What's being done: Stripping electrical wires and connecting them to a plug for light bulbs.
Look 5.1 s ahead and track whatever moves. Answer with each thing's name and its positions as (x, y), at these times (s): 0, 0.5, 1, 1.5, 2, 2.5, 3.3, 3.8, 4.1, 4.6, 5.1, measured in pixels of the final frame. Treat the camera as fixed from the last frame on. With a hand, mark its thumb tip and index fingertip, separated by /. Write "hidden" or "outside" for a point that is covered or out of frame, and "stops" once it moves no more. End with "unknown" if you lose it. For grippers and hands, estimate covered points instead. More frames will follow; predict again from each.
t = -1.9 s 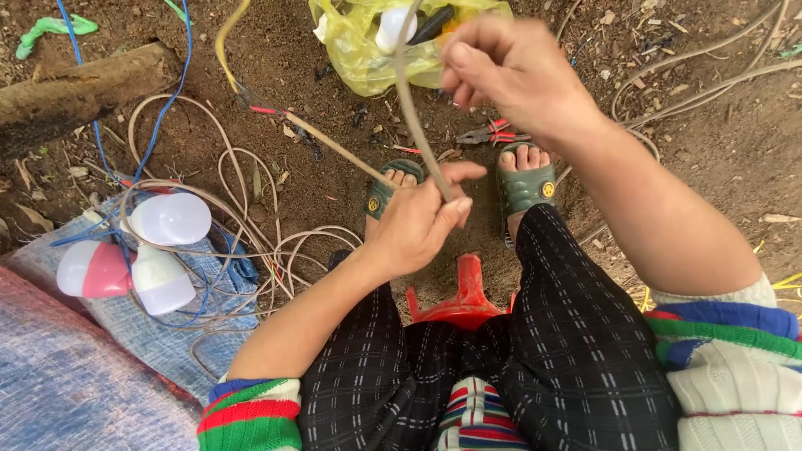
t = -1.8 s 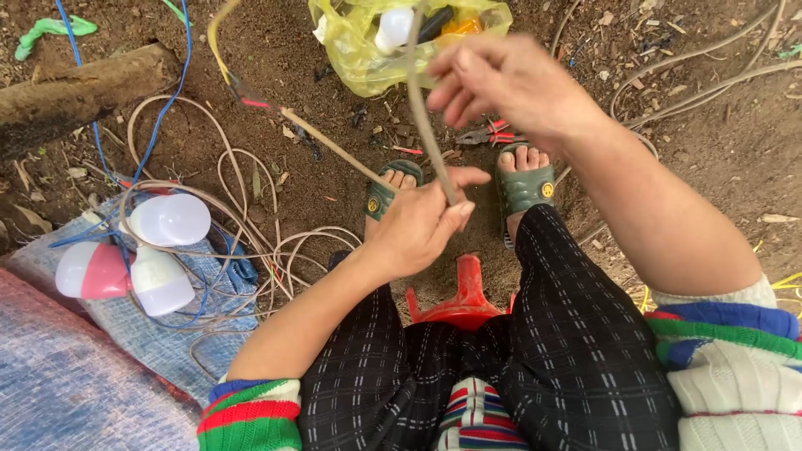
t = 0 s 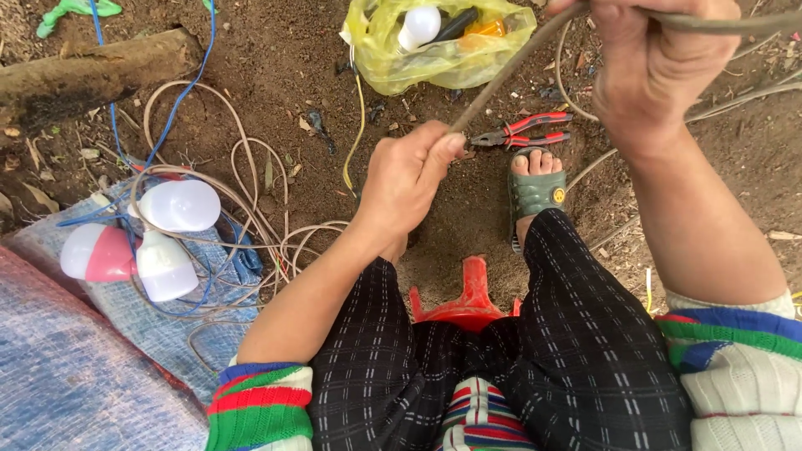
brown cable with spliced yellow and white leads: (461, 125) (447, 237) (483, 150) (483, 157) (477, 157) (474, 159) (471, 165) (472, 159) (513, 120) (512, 99) (388, 133)
left hand: (456, 141)/(461, 160) (480, 171)/(506, 171) (457, 187)/(477, 161) (454, 185)/(473, 169) (455, 186)/(469, 177) (453, 186)/(465, 184) (459, 187)/(462, 180) (463, 189)/(466, 181) (473, 207)/(482, 204) (467, 197)/(481, 200) (391, 131)/(411, 116)

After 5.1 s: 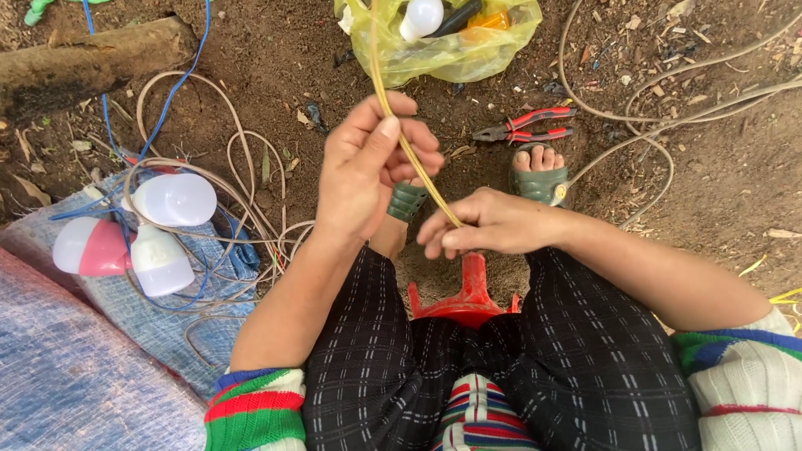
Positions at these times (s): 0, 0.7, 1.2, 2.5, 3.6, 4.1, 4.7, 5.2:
brown cable with spliced yellow and white leads: (393, 125) (543, 116) (521, 127) (538, 97) (487, 126) (485, 128) (488, 128) (464, 156)
left hand: (397, 123)/(418, 108) (471, 177)/(494, 148) (480, 197)/(491, 190) (462, 188)/(473, 198) (452, 162)/(464, 139) (455, 192)/(469, 172) (453, 161)/(460, 155) (456, 165)/(464, 146)
right hand: (443, 233)/(424, 239) (532, 116)/(503, 114) (499, 129)/(470, 125) (515, 106)/(489, 129) (437, 216)/(447, 224) (482, 153)/(464, 129) (471, 164)/(462, 167) (443, 205)/(442, 207)

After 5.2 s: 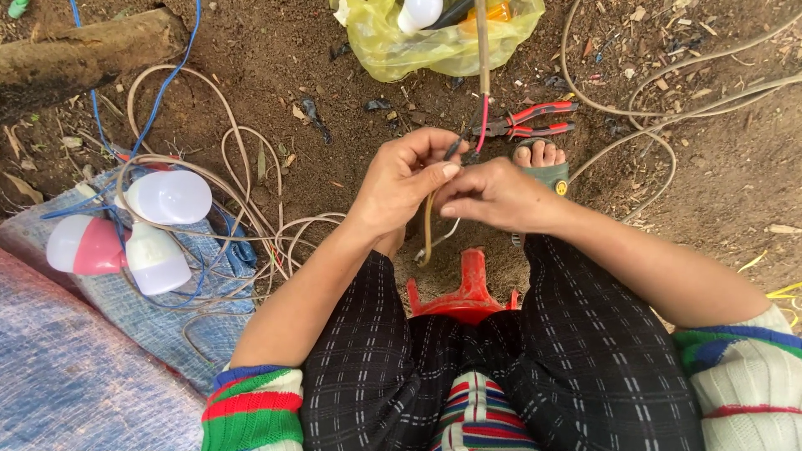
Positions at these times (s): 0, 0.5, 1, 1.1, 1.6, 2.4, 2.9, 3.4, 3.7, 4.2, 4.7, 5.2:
brown cable with spliced yellow and white leads: (464, 153) (460, 153) (463, 158) (468, 149) (480, 155) (467, 153) (469, 159) (349, 103) (316, 143) (312, 120) (390, 125) (374, 127)
left hand: (456, 163)/(463, 142) (454, 164)/(447, 149) (448, 163)/(452, 152) (451, 167)/(456, 159) (450, 171)/(460, 164) (456, 174)/(458, 171) (454, 180)/(461, 174) (347, 101)/(357, 90) (257, 82)/(272, 74) (250, 71)/(247, 50) (447, 184)/(455, 170) (440, 179)/(442, 167)
right hand: (442, 203)/(441, 205) (470, 165)/(461, 157) (475, 163)/(467, 157) (486, 143)/(472, 139) (496, 123)/(484, 125) (469, 156)/(461, 150) (460, 165)/(471, 187) (424, 235)/(417, 224) (444, 204)/(437, 196) (471, 168)/(476, 165) (477, 177)/(481, 173) (480, 162)/(484, 166)

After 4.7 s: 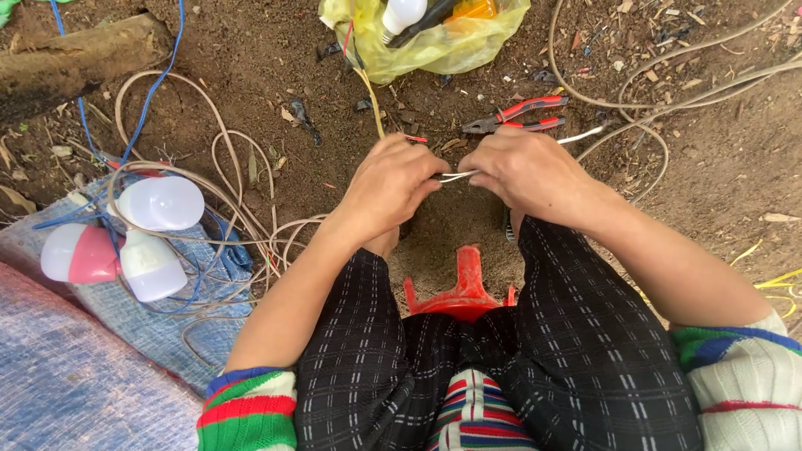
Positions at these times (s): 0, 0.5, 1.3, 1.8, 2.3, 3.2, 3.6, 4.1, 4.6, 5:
brown cable with spliced yellow and white leads: (378, 125) (362, 128) (421, 134) (423, 134) (437, 143) (418, 150) (429, 154) (458, 145) (452, 150) (481, 173)
left hand: (438, 183)/(446, 168) (430, 178)/(433, 166) (438, 166)/(439, 140) (441, 180)/(453, 158) (444, 180)/(456, 177) (427, 154)/(450, 151) (446, 166)/(458, 172) (459, 163)/(473, 169) (451, 154)/(464, 172) (474, 193)/(496, 198)
right hand: (467, 175)/(472, 171) (470, 160)/(474, 164) (475, 152)/(473, 135) (461, 150)/(460, 162) (448, 176)/(450, 165) (454, 169)/(453, 174) (483, 128)/(472, 120) (466, 111)/(478, 119) (471, 143)/(463, 141) (583, 61)/(557, 84)

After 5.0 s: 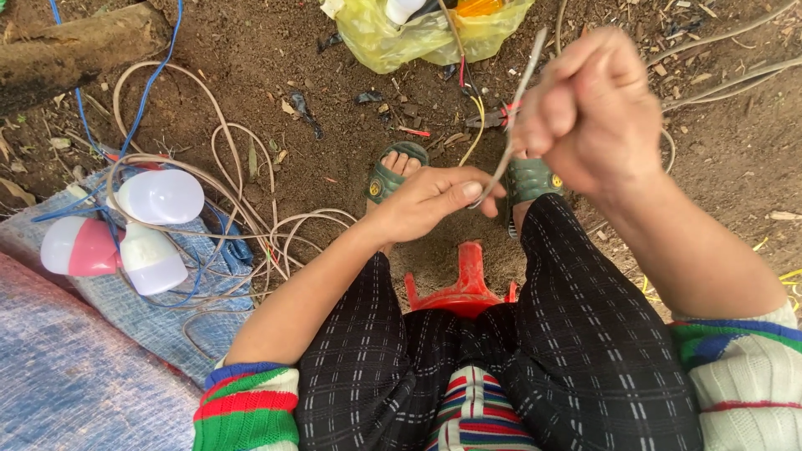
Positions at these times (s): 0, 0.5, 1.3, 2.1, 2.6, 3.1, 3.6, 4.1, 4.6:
brown cable with spliced yellow and white leads: (482, 169) (479, 174) (474, 171) (442, 135) (444, 142) (436, 144) (438, 160) (451, 160) (439, 154)
left hand: (475, 189)/(498, 194) (477, 183)/(482, 178) (470, 185)/(475, 170) (436, 148)/(441, 136) (438, 152)/(443, 144) (430, 146)/(432, 138) (448, 165)/(454, 144) (444, 160)/(463, 163) (431, 153)/(439, 157)
right hand: (590, 54)/(562, 78) outside/(691, 32) (668, 5)/(638, 23) outside (588, 40)/(576, 50) (553, 68)/(558, 66) (497, 118)/(498, 114) (495, 122)/(483, 130) (491, 131)/(479, 146)

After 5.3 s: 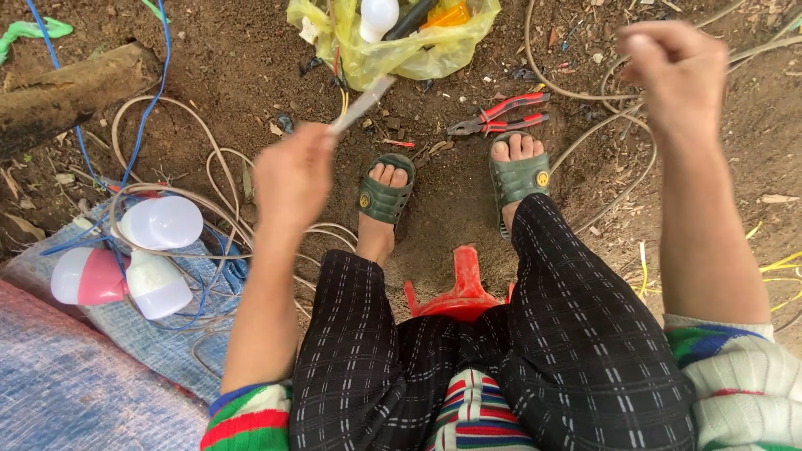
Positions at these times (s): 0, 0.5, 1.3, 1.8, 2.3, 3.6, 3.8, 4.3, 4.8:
brown cable with spliced yellow and white leads: (338, 123) (308, 146) (323, 136) (319, 146) (356, 158) stops
long brown cable: (627, 110) (677, 85) (492, 79) (382, 242) (403, 245) (393, 118) (412, 155) (392, 155) (532, 108)
left hand: (322, 134)/(332, 135) (249, 121)/(259, 117) (297, 129)/(312, 128) (275, 125)/(203, 77) (392, 204)/(405, 206) (140, 114)/(148, 102) (177, 118)/(182, 109) (333, 140)/(342, 126) (405, 174)/(406, 128)
right hand: (628, 50)/(616, 41) (672, 87)/(697, 77) (481, 170)/(464, 163) (451, 239)/(462, 236) (497, 104)/(451, 86) unknown

